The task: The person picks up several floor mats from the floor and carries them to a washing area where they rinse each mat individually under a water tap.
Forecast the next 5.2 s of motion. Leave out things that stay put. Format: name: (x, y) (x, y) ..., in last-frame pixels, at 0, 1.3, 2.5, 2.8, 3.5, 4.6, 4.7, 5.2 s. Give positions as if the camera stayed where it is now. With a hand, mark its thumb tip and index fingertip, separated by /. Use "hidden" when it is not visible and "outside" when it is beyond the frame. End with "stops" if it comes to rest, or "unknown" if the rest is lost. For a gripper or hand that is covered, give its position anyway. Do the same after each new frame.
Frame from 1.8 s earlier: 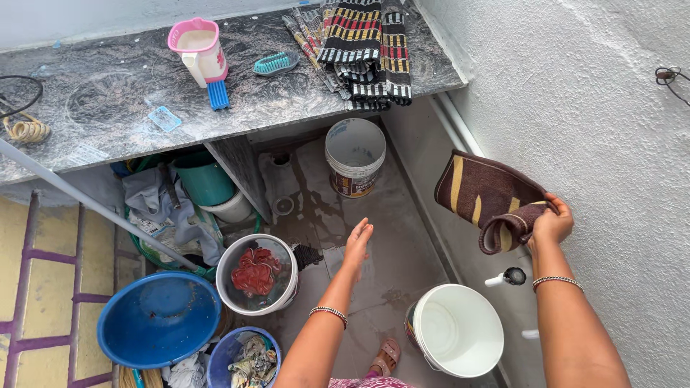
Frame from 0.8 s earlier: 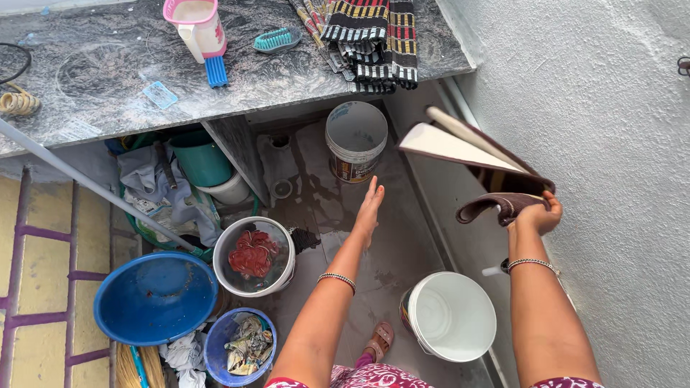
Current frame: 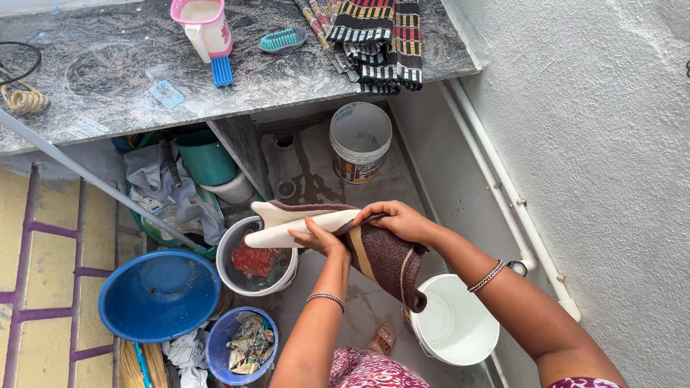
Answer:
brown mat with yellow stripes: (350, 239) (434, 223) (347, 292) (424, 225) (396, 242) (438, 239) (405, 253) (431, 206)
left hand: (308, 215)/(292, 226) (420, 207)/(403, 166) (283, 265)/(309, 256) (328, 207)/(332, 200) (343, 230)/(349, 231) (375, 215)/(373, 220) (341, 223)/(351, 231) (346, 198)/(336, 189)
right hand: (375, 222)/(361, 222) (454, 181)/(431, 176) (340, 274)/(311, 277) (472, 224)/(451, 205) (397, 250)/(372, 238) (462, 214)/(459, 198) (415, 226)/(402, 213) (487, 222)/(492, 216)

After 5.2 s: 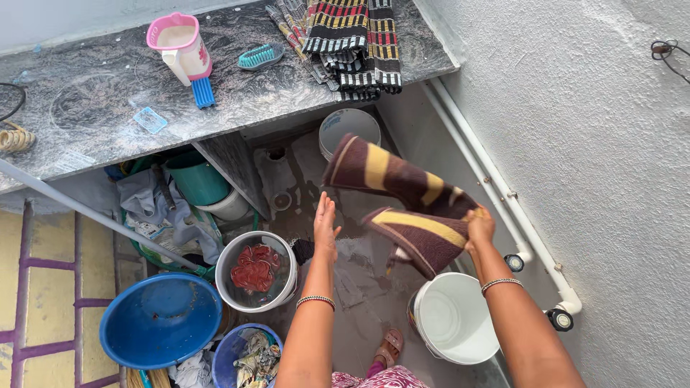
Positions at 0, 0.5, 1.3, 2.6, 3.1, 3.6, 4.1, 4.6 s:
brown mat with yellow stripes: (415, 203) (434, 222) (414, 207) (320, 202) (453, 228) (379, 247) (330, 237) (412, 202)
left hand: (327, 203)/(318, 195) (347, 217)/(345, 212) (331, 227)/(328, 222) (340, 220)/(343, 214) (375, 257)/(386, 264) (350, 223)/(361, 216) (275, 267)/(300, 252) (342, 232)/(337, 224)
right hand: (471, 214)/(476, 207) (477, 212)/(482, 200) (481, 217)/(473, 211) (389, 272)/(392, 264) (409, 218)/(416, 208) (398, 218)/(410, 192) (340, 278)/(311, 253) (464, 221)/(468, 198)

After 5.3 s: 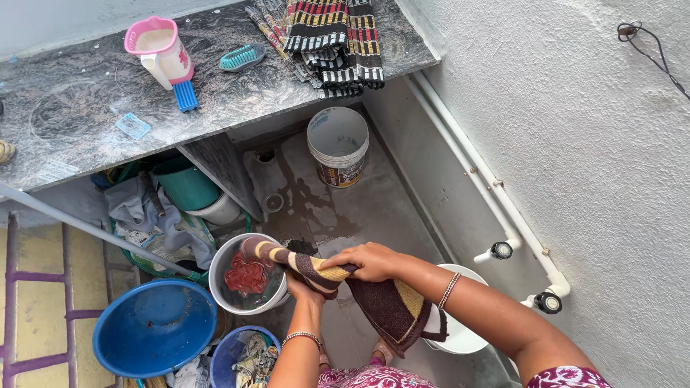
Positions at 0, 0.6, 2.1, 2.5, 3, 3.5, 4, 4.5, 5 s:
brown mat with yellow stripes: (361, 286) (482, 199) (415, 235) (342, 270) (328, 299) (452, 245) (389, 284) (481, 200) (442, 216)
left hand: (288, 264)/(309, 256) (338, 220)/(335, 211) (341, 240)/(355, 247) (324, 238)/(302, 228) (278, 261)/(290, 253) (348, 240)/(351, 239) (340, 242)/(357, 239) (366, 232)/(366, 229) (432, 213)/(431, 198)
right hand: (348, 273)/(323, 258) (506, 221)/(528, 215) (395, 247)/(390, 244) (341, 246)/(347, 233) (320, 272)/(307, 242) (481, 226)/(500, 216) (395, 273)/(371, 247) (506, 192)/(530, 182) (465, 201)/(473, 191)

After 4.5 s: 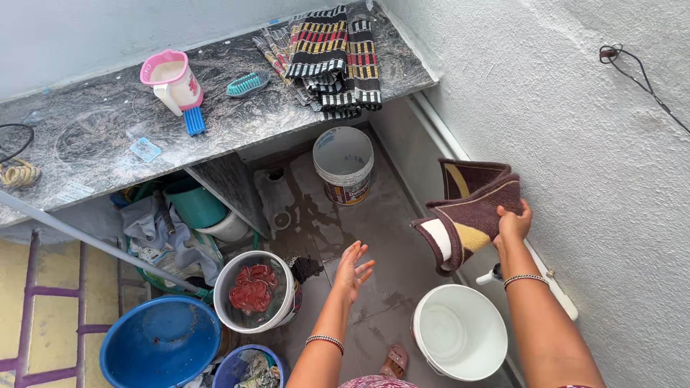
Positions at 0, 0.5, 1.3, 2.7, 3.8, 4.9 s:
brown mat with yellow stripes: (472, 213) (429, 229) (396, 216) (404, 229) (366, 234) (407, 207)
left hand: (356, 244)/(357, 241) (414, 226)/(416, 212) (322, 162)/(325, 158) (401, 175)/(402, 161) (309, 231)/(327, 234) (321, 224)/(321, 224)
right hand: (496, 206)/(521, 196) (453, 214)/(463, 205) (473, 203)/(468, 201) (421, 156)/(422, 141) (372, 211)/(370, 206) (419, 206)/(434, 181)

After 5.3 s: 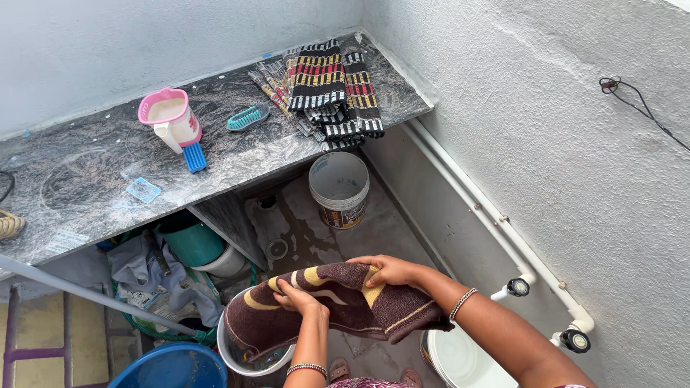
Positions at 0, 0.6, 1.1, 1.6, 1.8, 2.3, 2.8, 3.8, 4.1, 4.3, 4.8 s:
brown mat with yellow stripes: (329, 302) (474, 228) (422, 248) (369, 230) (332, 237) (441, 217) (487, 284) (509, 336) (538, 355) (554, 351) (565, 342)
left hand: (279, 281)/(278, 290) (381, 259)/(362, 230) (427, 254)/(421, 226) (335, 219)/(333, 219) (298, 237)/(298, 236) (397, 206)/(378, 188) (431, 263)/(425, 248) (497, 334)/(507, 328) (533, 327)/(542, 324) (559, 329)/(568, 323) (549, 321)/(554, 313)
right hand: (371, 285)/(347, 262) (498, 234)/(510, 219) (435, 234)/(425, 224) (388, 291)/(404, 251) (397, 267)/(385, 244) (480, 233)/(473, 216) (509, 259)/(498, 239) (530, 348)/(519, 329) (546, 345)/(535, 335) (565, 348)/(552, 337) (566, 334)/(552, 331)

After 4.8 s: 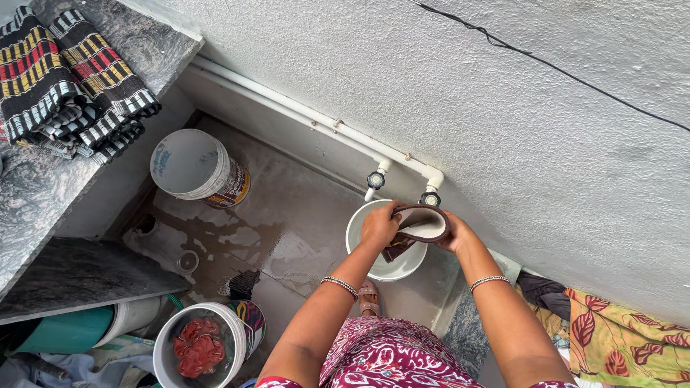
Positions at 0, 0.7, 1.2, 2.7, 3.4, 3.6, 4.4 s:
brown mat with yellow stripes: (415, 230) (374, 239) (367, 259) hidden hidden hidden hidden
black, red and yellow woven mat: (52, 81) (52, 81) (52, 81) (39, 78) (3, 62) outside (49, 97)
left hand: (400, 216)/(403, 205) (369, 224)/(363, 211) (284, 209)/(278, 198) (118, 154)/(80, 140) (117, 154)/(81, 134) (118, 154)/(80, 134) (119, 157)/(96, 144)
right hand: (430, 210)/(419, 213) (398, 213)/(395, 211) (307, 196)/(303, 195) (81, 137)/(65, 102) outside/(42, 52) outside/(45, 63) (115, 106)/(83, 93)

